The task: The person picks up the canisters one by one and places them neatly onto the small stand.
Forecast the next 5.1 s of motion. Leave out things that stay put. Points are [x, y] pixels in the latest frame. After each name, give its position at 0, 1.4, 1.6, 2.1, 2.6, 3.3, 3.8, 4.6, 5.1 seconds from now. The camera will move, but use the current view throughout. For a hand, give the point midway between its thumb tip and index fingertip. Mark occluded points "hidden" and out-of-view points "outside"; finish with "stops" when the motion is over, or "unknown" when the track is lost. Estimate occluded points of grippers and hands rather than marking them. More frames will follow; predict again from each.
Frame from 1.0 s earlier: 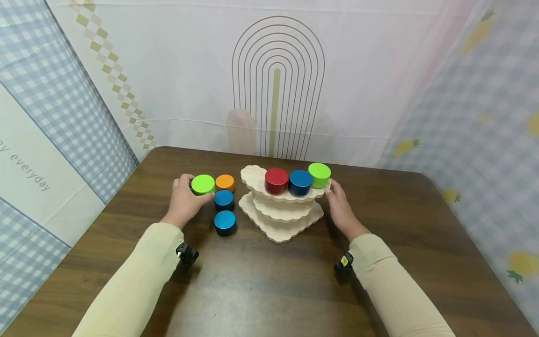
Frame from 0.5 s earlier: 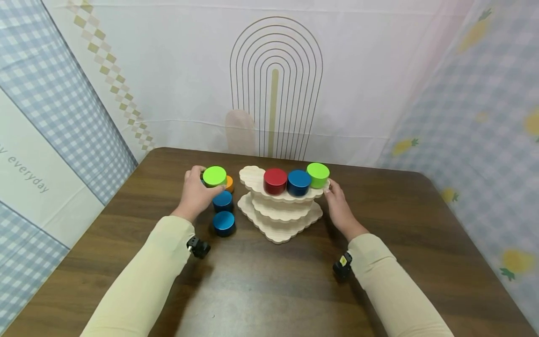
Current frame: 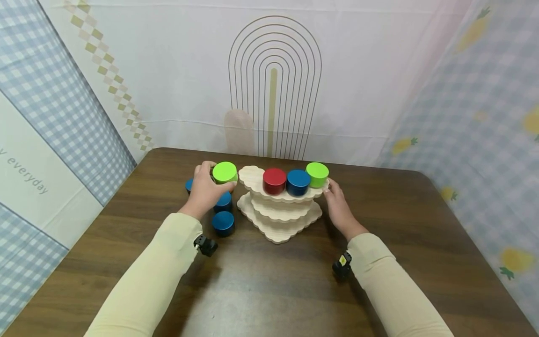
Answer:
lime green round canister: [225, 174] [252, 170] stops
left hand: [228, 174] [256, 170] [256, 170] [252, 168] [226, 166] [201, 172] [194, 179] unknown

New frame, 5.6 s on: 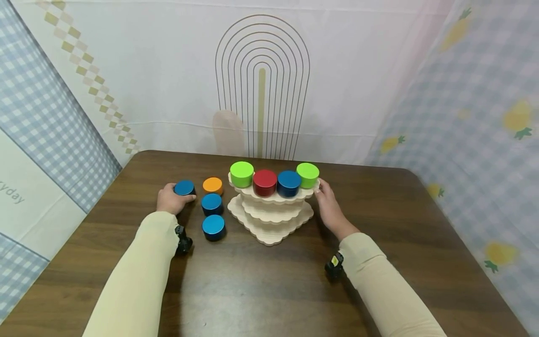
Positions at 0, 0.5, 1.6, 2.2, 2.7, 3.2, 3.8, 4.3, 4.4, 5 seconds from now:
blue round canister: [184, 190] [183, 188] [197, 177] [214, 188] [228, 200] [236, 206] [242, 205] [248, 198] [249, 198] [253, 198]
left hand: [187, 191] [185, 188] [200, 177] [219, 188] [233, 200] [239, 206] [246, 205] [252, 198] [253, 197] [256, 195]

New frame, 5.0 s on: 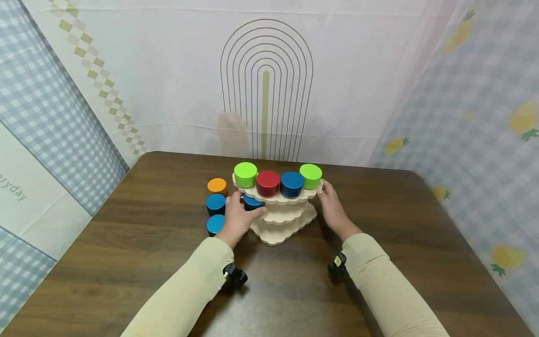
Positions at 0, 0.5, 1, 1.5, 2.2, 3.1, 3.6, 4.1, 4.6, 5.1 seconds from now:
blue round canister: [216, 226] [216, 226] [216, 226] [216, 226] [216, 226] [217, 227] [221, 224] [232, 222] [247, 225] [268, 226]
left hand: [257, 200] [250, 205] [226, 207] [219, 216] [220, 224] [220, 227] [224, 222] [236, 222] [252, 224] [271, 225]

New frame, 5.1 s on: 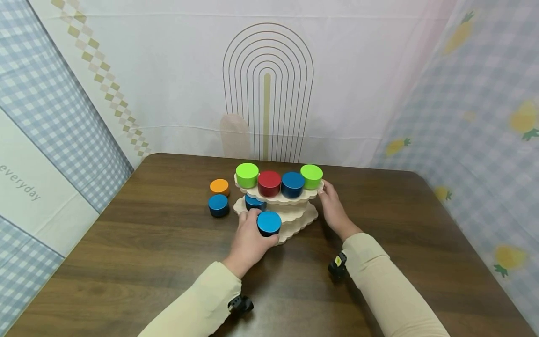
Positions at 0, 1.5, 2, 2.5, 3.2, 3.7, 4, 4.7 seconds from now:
blue round canister: [269, 225] [285, 217] [287, 215] [288, 213] [292, 210] stops
left hand: [272, 225] [287, 214] [289, 217] [288, 215] [292, 213] [290, 213] [283, 214] [243, 205]

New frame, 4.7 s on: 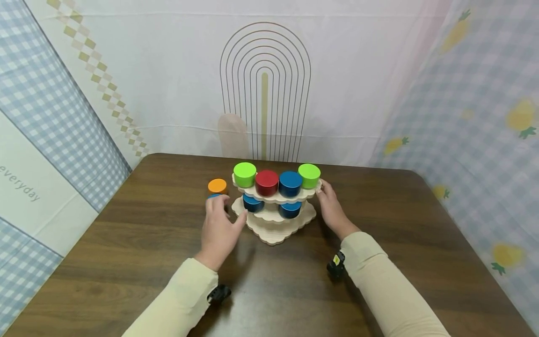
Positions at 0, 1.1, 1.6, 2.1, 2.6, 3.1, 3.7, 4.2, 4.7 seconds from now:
blue round canister: [214, 198] [214, 198] [214, 198] [216, 204] [217, 203] [216, 204] [224, 206] [232, 210] [241, 213]
left hand: [240, 204] [218, 193] [217, 199] [219, 201] [220, 204] [218, 205] [227, 207] [234, 211] [244, 213]

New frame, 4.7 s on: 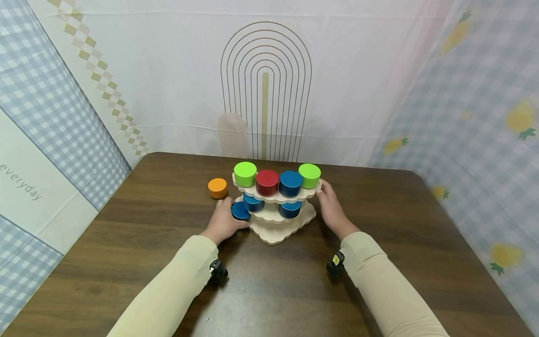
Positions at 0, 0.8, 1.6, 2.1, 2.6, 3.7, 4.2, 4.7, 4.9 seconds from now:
left hand: [244, 213] [250, 211] [239, 210] [221, 202] [214, 192] [217, 186] stops

